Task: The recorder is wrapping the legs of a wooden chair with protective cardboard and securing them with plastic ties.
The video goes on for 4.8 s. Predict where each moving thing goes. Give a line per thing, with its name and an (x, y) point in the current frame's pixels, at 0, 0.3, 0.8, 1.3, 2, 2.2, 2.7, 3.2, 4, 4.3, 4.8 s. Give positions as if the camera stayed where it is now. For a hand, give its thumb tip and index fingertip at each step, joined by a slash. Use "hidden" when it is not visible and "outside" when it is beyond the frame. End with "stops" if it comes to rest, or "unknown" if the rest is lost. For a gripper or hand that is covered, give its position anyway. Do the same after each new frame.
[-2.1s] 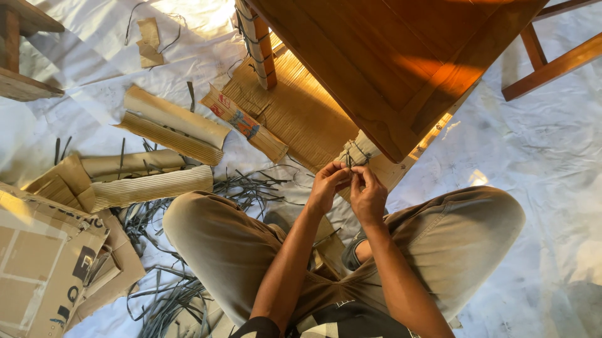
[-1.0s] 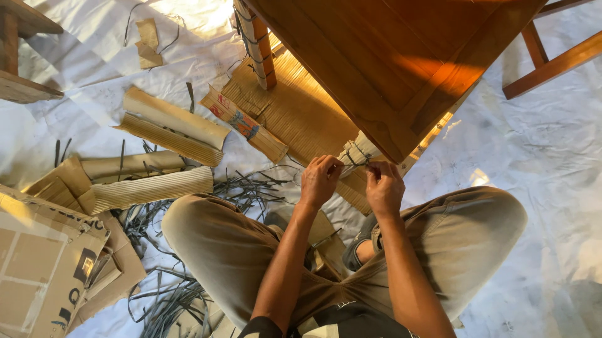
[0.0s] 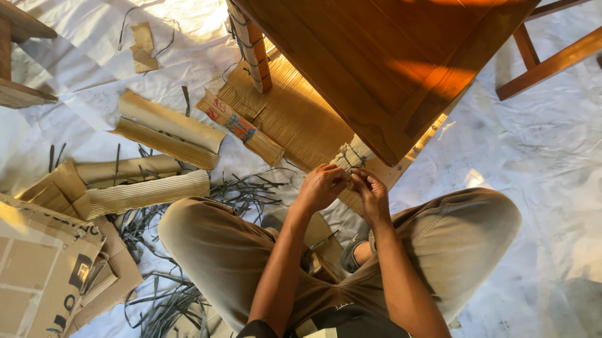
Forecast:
left hand: (348, 184)/(343, 184) (347, 176)/(344, 173) (348, 172)/(347, 171) (347, 174)/(346, 171) (347, 174)/(347, 171) (347, 174)/(347, 170) (349, 177)/(350, 175) (347, 175)/(347, 171) (348, 169)/(345, 167) stops
right hand: (352, 175)/(349, 170) (348, 176)/(348, 169) (347, 174)/(349, 172) (349, 177)/(350, 175) (351, 173)/(353, 172) (351, 176)/(351, 170) (356, 177)/(354, 170) (355, 174)/(351, 171) (352, 177)/(353, 177) (350, 177)/(350, 179) (345, 181)/(342, 182)

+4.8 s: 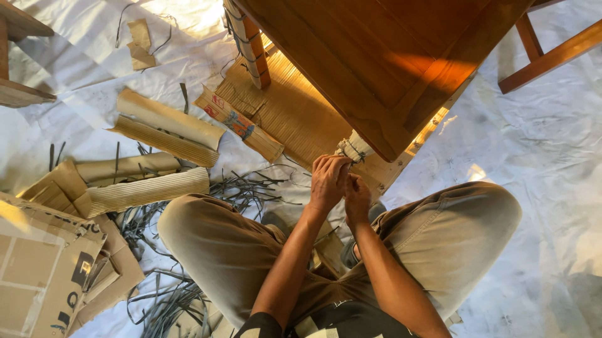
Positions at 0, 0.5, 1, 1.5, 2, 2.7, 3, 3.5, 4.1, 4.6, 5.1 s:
dark plastic tie: hidden hidden hidden hidden (278, 197) (301, 185) (300, 190) (320, 180) (346, 171) (348, 159) (345, 157)
left hand: (349, 165)/(350, 161) (341, 171)/(345, 161) (323, 177)/(326, 170) (288, 188)/(284, 181) (268, 186)/(261, 176) (301, 177)/(293, 175) (289, 170)/(284, 169) (321, 175)/(316, 176) (319, 154)/(313, 152) (332, 142)/(346, 118) (334, 144)/(336, 142)
right hand: (345, 176)/(342, 178) (342, 176)/(338, 177) (326, 180)/(325, 178) (298, 197)/(297, 194) (299, 199)/(300, 196) (303, 189)/(302, 188) (309, 208)/(310, 206) (333, 193)/(332, 174) (380, 176)/(376, 178) (371, 151)/(372, 151) (365, 150)/(366, 151)

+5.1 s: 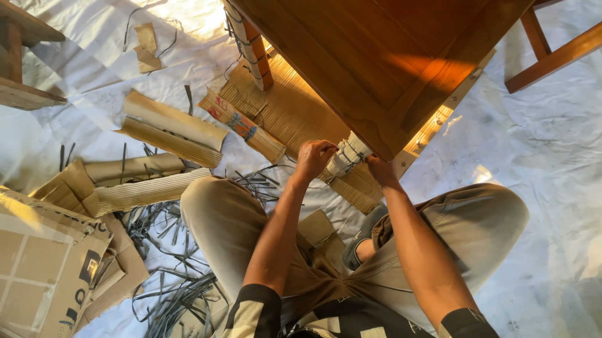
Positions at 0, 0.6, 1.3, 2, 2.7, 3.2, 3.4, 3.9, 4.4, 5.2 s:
dark plastic tie: (346, 162) (345, 166) (341, 180) stops
left hand: (334, 150)/(336, 147) (334, 164)/(333, 159) (343, 177)/(341, 177) (343, 182)/(339, 182) (339, 185)/(339, 177) (338, 184)/(338, 181) (336, 180)/(335, 178) (336, 169)/(339, 172) (339, 175)/(338, 175) (336, 180)/(335, 180)
right hand: (366, 155)/(367, 156) (364, 163)/(363, 166) (345, 181)/(347, 181) (344, 176)/(344, 179) (336, 175)/(338, 174) (343, 181)/(338, 173) (341, 181)/(339, 177) (341, 179)/(342, 178) (339, 179)/(343, 176) (347, 180)/(348, 178)

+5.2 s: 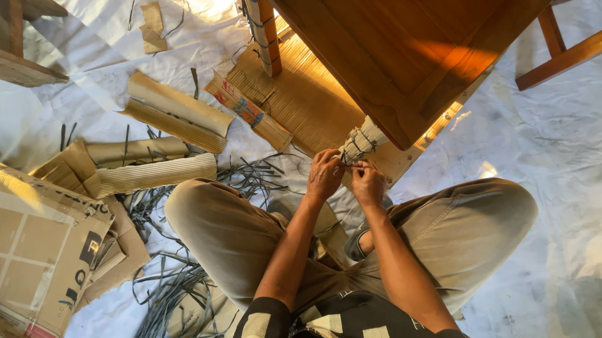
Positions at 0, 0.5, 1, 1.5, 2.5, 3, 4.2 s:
left hand: (343, 167)/(342, 167) (337, 161)/(334, 164) (337, 155)/(334, 159) (347, 170)/(347, 168) (347, 172)/(348, 168) (343, 168)/(342, 167) (352, 159)/(352, 161)
right hand: (354, 168)/(355, 166) (361, 164)/(363, 163) (368, 162)/(372, 163) (353, 168)/(355, 170) (351, 164)/(358, 165) (351, 165)/(349, 162) (354, 165)/(357, 164)

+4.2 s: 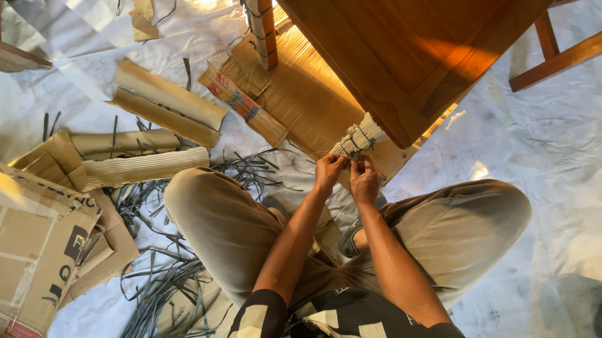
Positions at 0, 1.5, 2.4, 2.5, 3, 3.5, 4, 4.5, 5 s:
dark plastic tie: hidden hidden hidden hidden hidden (273, 146) (298, 155) (338, 183) (343, 188)
left hand: (349, 156)/(349, 158) (348, 163)/(346, 159) (349, 163)/(347, 159) (349, 167)/(348, 163) (306, 166)/(301, 162) (268, 154)/(259, 142) (301, 154)/(299, 153) (340, 196)/(342, 196) (331, 162)/(333, 170)
right hand: (351, 162)/(355, 161) (359, 160)/(357, 160) (368, 152)/(365, 155) (379, 148)/(372, 150) (351, 163)/(339, 165) (323, 169)/(321, 172) (328, 167)/(326, 169) (341, 163)/(339, 165) (336, 170)/(336, 172)

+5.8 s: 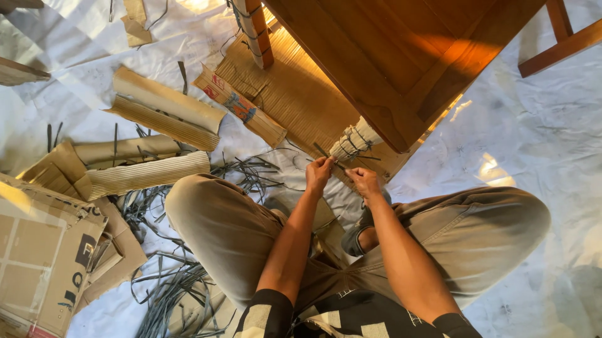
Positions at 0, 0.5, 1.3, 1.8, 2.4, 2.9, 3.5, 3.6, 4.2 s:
dark plastic tie: (338, 164) (361, 165) (342, 162) (343, 162) (335, 168) (335, 174) stops
left hand: (334, 158)/(334, 162) (333, 147)/(334, 134) (332, 154)/(347, 143) (332, 159)/(331, 157) (335, 167)/(333, 163) (337, 167)/(336, 168) (339, 171)/(336, 170) stops
right hand: (346, 171)/(348, 173) (373, 162)/(376, 163) (364, 172)/(367, 169) (360, 158)/(361, 158) (344, 169)/(345, 166) (340, 180)/(339, 175) (334, 189)/(332, 189) stops

